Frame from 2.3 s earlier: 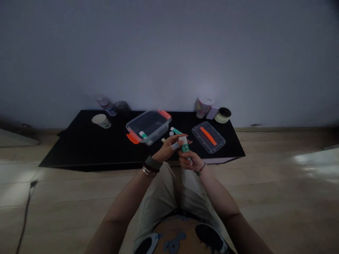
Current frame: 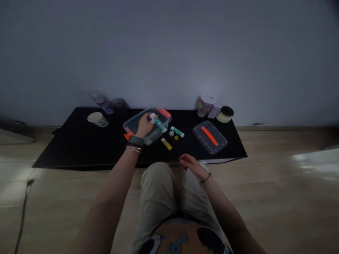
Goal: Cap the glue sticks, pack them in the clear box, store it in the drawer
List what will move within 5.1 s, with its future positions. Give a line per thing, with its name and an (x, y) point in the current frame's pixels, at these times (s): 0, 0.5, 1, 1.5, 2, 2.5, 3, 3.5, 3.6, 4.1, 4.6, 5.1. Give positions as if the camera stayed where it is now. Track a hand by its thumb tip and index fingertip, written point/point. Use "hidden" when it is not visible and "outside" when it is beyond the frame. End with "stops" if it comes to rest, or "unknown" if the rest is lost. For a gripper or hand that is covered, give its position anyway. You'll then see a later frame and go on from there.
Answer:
green and white glue stick: (160, 125) (151, 126) (149, 131) (148, 132) stops
green and white glue stick: (177, 131) (177, 131) (177, 131) (177, 131) (177, 132) (185, 133) (159, 145) (160, 145) (161, 145) (171, 149) (175, 155) (178, 152)
small white cap: (172, 133) (172, 133) (172, 133) (172, 133) (172, 133) (172, 133) (171, 133) (172, 132) (173, 135) (180, 141) (182, 148) (183, 146)
left hand: (157, 116)/(154, 115) (152, 121)/(149, 117) (151, 128)/(146, 126) (152, 127)/(151, 124) (164, 149)/(166, 144) (169, 149)/(170, 144) (164, 146)/(164, 143) (163, 149)/(164, 145) (164, 149)/(164, 144) (172, 150)/(174, 149) (177, 156)/(178, 158) (180, 154)/(179, 149)
right hand: (179, 161)/(179, 161) (181, 160)/(181, 161) (183, 161)/(183, 161) (183, 160)/(184, 160) (182, 137)/(182, 133) (186, 138)/(186, 141) (171, 136)/(172, 136) (172, 135)/(173, 132) (172, 138)/(173, 134) (180, 145)/(176, 138) (181, 144)/(183, 146) (181, 139)/(186, 145)

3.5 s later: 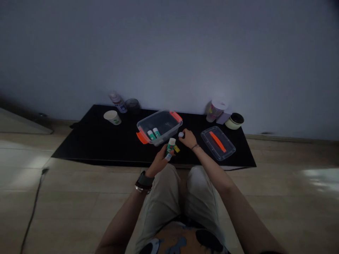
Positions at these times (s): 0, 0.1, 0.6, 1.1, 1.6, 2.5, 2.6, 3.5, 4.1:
green and white glue stick: (171, 147) (172, 147) (182, 152) (188, 158) (191, 155) (190, 159) (191, 159) hidden hidden
small white cap: (181, 135) (182, 137) (191, 144) (194, 152) (195, 150) (196, 153) (196, 153) hidden hidden
left hand: (173, 151)/(173, 147) (174, 151)/(174, 146) (183, 152)/(184, 151) (189, 159)/(188, 161) (191, 157)/(190, 152) (193, 159)/(192, 161) (193, 159)/(192, 160) unknown
right hand: (181, 137)/(182, 135) (181, 141)/(182, 137) (191, 149)/(187, 141) (194, 148)/(195, 149) (194, 142)/(198, 149) (195, 147)/(197, 152) (195, 146)/(197, 151) (198, 150)/(194, 150) (195, 152)/(193, 153)

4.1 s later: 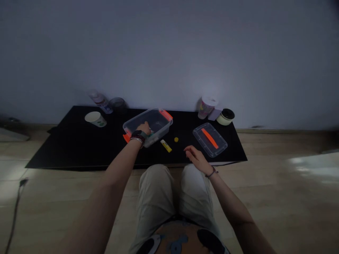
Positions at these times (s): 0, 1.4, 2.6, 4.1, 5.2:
yellow glue stick: (166, 146) (162, 149) (176, 158) (182, 164) (182, 156)
small yellow cap: (176, 140) (176, 140) (180, 150) (185, 156) (188, 149)
left hand: (152, 133)/(147, 126) (165, 147)/(166, 148) (177, 158)/(179, 155) (184, 162)/(186, 156) (173, 150)/(174, 144)
right hand: (186, 152)/(184, 153) (165, 151)/(165, 150) (178, 154)/(179, 149) (187, 149)/(179, 144) (185, 151)/(184, 148)

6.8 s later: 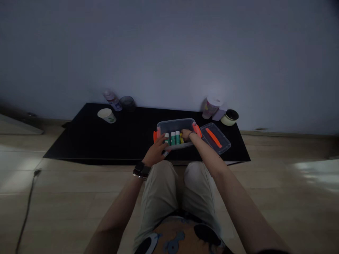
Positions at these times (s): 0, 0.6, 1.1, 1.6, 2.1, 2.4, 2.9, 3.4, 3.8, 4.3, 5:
clear lid with orange handle: (215, 138) (214, 138) (215, 139) (220, 128) (184, 127) stops
left hand: (168, 150)/(170, 147) (166, 138)/(159, 128) (166, 137)/(160, 126) (167, 136)/(162, 125) (158, 130)/(161, 127) (158, 129)/(159, 125) (168, 125)/(167, 115) (168, 127)/(167, 117) (172, 127)/(167, 117) (172, 126)/(165, 117) (171, 125)/(158, 120)

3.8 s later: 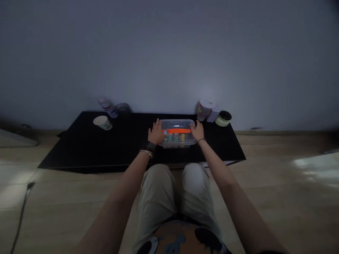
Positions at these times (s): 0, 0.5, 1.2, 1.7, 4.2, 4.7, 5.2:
white drawer: hidden hidden hidden hidden (199, 165) (209, 172) (200, 178)
left hand: (167, 130)/(162, 121) (167, 130)/(161, 121) (166, 129)/(154, 125) (161, 131)/(154, 123) (160, 133)/(161, 127) (168, 173)/(172, 166) (179, 182)/(184, 174)
right hand: (191, 124)/(196, 120) (192, 128)/(196, 125) (193, 128)/(194, 124) (193, 127)/(194, 124) (203, 165)/(202, 167) unknown

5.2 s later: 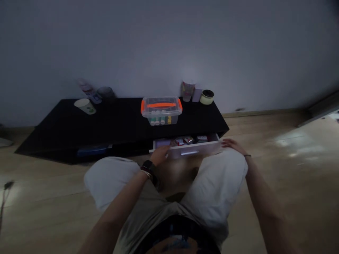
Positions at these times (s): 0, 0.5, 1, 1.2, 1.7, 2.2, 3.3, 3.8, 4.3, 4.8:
clear box with orange latches: (162, 113) (162, 113) (161, 111) (162, 112) (167, 116) (184, 144) (174, 161) (175, 157) (174, 146) hidden
clear lid with orange handle: (162, 105) (162, 105) (160, 105) (161, 106) (167, 113) (184, 140) (174, 160) (174, 156) (175, 144) hidden
white drawer: (188, 150) (188, 150) (183, 152) (183, 156) (186, 160) (191, 164) (195, 165) (195, 165) (190, 153) (188, 145)
left hand: (168, 154)/(172, 147) (169, 155)/(172, 151) (170, 159)/(172, 156) (171, 162)/(173, 161) (171, 168)/(174, 167) (172, 172)/(174, 171) (172, 175)/(175, 175) (172, 172)/(176, 166) (170, 154)/(176, 144) (169, 144)/(174, 134)

